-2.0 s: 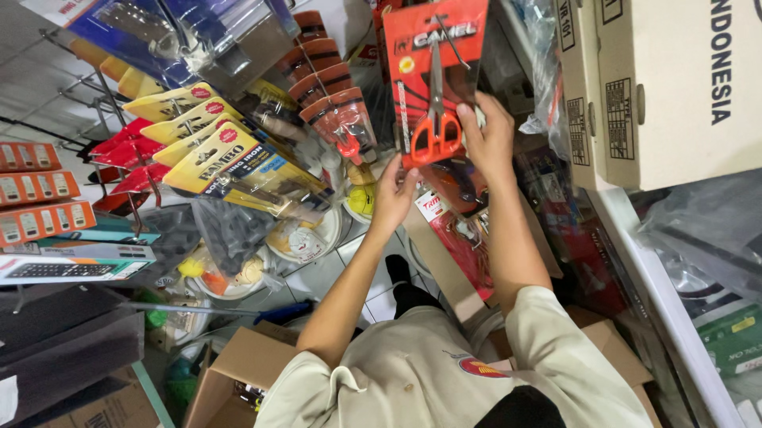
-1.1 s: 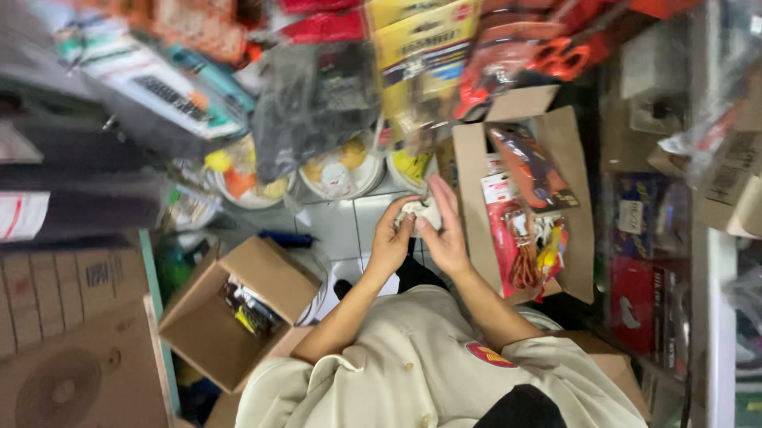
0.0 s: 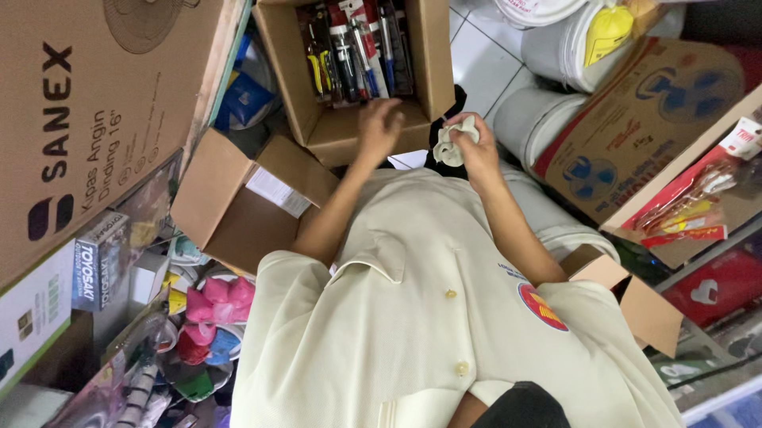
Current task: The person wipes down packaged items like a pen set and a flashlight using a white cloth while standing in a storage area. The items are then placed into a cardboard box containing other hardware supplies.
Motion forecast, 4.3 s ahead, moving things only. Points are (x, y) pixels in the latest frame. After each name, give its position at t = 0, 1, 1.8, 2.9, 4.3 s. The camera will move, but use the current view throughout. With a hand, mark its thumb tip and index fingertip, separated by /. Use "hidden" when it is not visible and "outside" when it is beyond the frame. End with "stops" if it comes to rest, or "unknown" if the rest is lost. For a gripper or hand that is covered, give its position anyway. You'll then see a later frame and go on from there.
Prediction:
white cloth: (454, 141) (445, 133) (674, 222) (714, 223) (742, 229)
carded silver and blue pen-shaped tool: (363, 42) outside (627, 246) (646, 232) (680, 234)
left hand: (401, 113)/(397, 99) (366, 34)/(336, 15) (630, 187)/(662, 155) (594, 217)/(605, 195) (646, 212)/(670, 204)
right hand: (452, 130)/(451, 122) (463, 105)/(449, 123) (679, 196)/(670, 191) (725, 198)/(745, 191) outside

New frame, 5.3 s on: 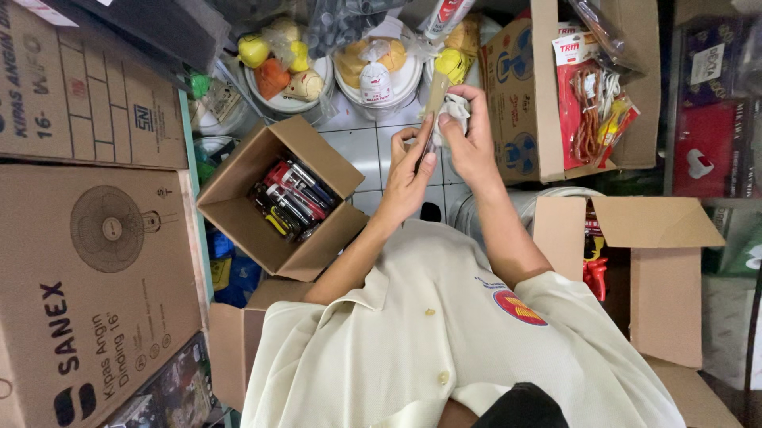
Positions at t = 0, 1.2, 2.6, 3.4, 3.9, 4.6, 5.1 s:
white cloth: (454, 117) (418, 171) (434, 183) (433, 195) (396, 181) (367, 11) outside
carded silver and blue pen-shaped tool: (429, 125) (399, 138) (406, 163) (399, 134) (328, 104) outside outside
left hand: (434, 153)/(430, 119) (394, 136)/(396, 115) (398, 145)/(408, 126) (379, 139)/(387, 125) (313, 116)/(324, 124) outside outside
right hand: (445, 118)/(451, 94) (416, 184)/(412, 153) (424, 185)/(421, 166) (413, 194)/(415, 189) (380, 176)/(384, 146) outside outside

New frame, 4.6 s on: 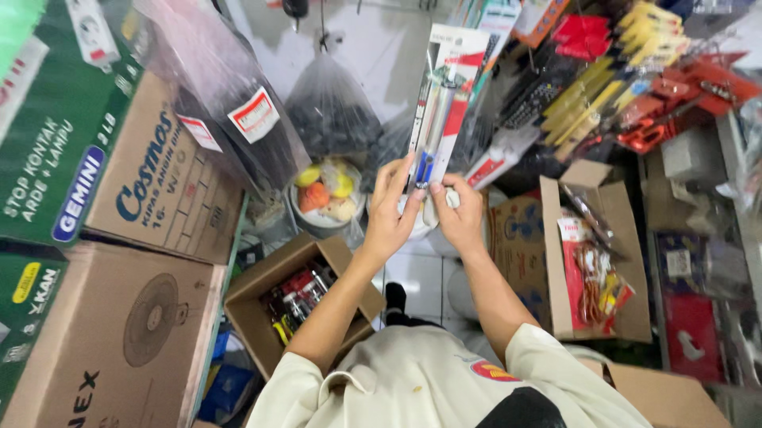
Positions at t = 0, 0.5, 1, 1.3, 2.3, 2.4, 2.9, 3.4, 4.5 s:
white cloth: (443, 202) (437, 143) (429, 134) (423, 110) (367, 258) (367, 268) (343, 309) (352, 308) (356, 292)
carded silver and blue pen-shaped tool: (443, 113) (425, 36) (419, 24) (413, 7) hidden hidden hidden hidden hidden
carded silver and blue pen-shaped tool: hidden hidden hidden hidden hidden hidden (301, 292) (297, 282) (323, 268)
left hand: (418, 191)/(408, 154) (417, 137)/(407, 97) (408, 125)/(398, 84) (404, 103)/(393, 67) (364, 265)/(359, 259) (357, 277)/(356, 271) (310, 323)/(304, 319) (307, 298)/(298, 294) (321, 279)/(333, 253)
right hand: (435, 185)/(435, 182) (427, 124)/(428, 120) (421, 113)/(419, 111) (416, 95)/(418, 86) (364, 261)/(362, 242) (361, 269)/(359, 254) (340, 304)/(338, 298) (350, 305)/(348, 299) (347, 292)/(349, 284)

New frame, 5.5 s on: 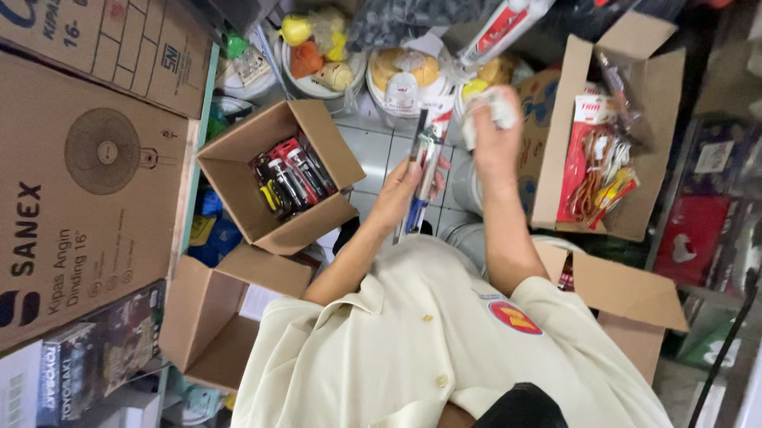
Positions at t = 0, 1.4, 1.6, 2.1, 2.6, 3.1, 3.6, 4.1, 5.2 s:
white cloth: (491, 113) (501, 132) (522, 107) (483, 106) (476, 135) (442, 139) (423, 211) (437, 182) (435, 183)
carded silver and blue pen-shaped tool: (425, 166) (443, 169) (442, 162) (441, 166) (442, 145) (424, 162) (371, 123) (385, 111) (380, 95)
left hand: (415, 163)/(444, 162) (428, 158)/(462, 165) (426, 155)/(458, 160) (439, 154)/(458, 152) (434, 150)/(446, 134) (416, 141)/(434, 151) (348, 101)/(379, 100) (363, 86)/(388, 68) (299, 30)/(311, 7)
right hand: (474, 102)/(481, 96) (480, 111)/(483, 103) (527, 83)/(530, 72) (470, 113)/(482, 96) (459, 133)/(466, 119) (435, 164)/(438, 118) (417, 216)/(405, 198) (431, 184)/(427, 160) (437, 161)/(436, 161)

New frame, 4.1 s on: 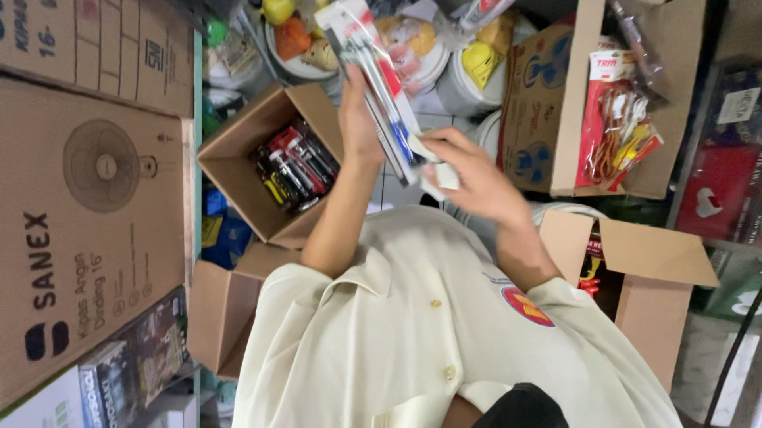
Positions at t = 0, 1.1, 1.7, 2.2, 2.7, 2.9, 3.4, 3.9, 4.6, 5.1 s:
white cloth: (436, 166) (434, 167) (436, 163) (435, 167) (436, 169) (437, 178) (442, 169) (449, 169) (507, 114) (424, 137)
carded silver and blue pen-shaped tool: (373, 93) (364, 78) (364, 79) (363, 79) (368, 76) (374, 73) (398, 69) (409, 79) (393, 74) (386, 72)
left hand: (346, 67)/(372, 42) (266, 11)/outside (267, 15)/outside (275, 7)/outside (279, 10)/outside (281, 39)/(351, 22) outside outside (357, 19)/(394, 21) (336, 14)/(383, 24)
right hand: (429, 168)/(423, 142) (435, 143)/(434, 142) (439, 140)/(435, 138) (437, 141)/(434, 146) (439, 141)/(435, 143) (447, 142)/(435, 139) (481, 138)/(447, 128) (446, 144)/(445, 145) (544, 98)/(537, 81) (432, 154)/(424, 124)

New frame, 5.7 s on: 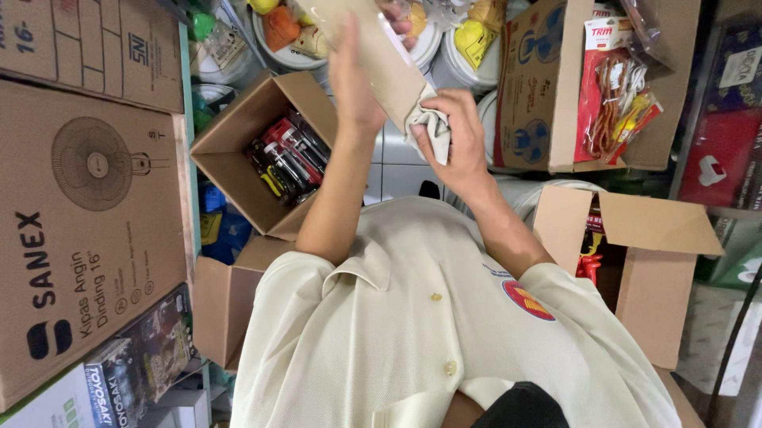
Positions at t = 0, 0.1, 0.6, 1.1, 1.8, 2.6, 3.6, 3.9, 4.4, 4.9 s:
white cloth: (430, 126) (432, 126) (426, 122) (530, 47) (453, 137) (440, 112) (432, 114) (404, 160) (433, 100) (438, 162)
carded silver and blue pen-shaped tool: (379, 50) (380, 54) (397, 43) (441, 125) (407, 93) (421, 140) (417, 142) (382, 119) (415, 141) (385, 104)
left hand: (347, 19)/(378, 13) (375, 35)/(394, 31) (387, 56)/(409, 54) (437, 110)/(446, 93) (411, 85)/(421, 81) (422, 114)/(423, 78) (410, 110)/(427, 103) (362, 88)/(381, 86) (410, 99)/(426, 86) (357, 74)/(389, 61)
right hand: (416, 124)/(427, 103) (418, 121)/(430, 102) (416, 133)/(415, 111) (527, 41)/(547, 24) (441, 136)/(447, 112) (439, 118)/(431, 87) (426, 124)/(425, 105) (407, 175)/(400, 162) (427, 98)/(430, 78) (435, 159)/(433, 141)

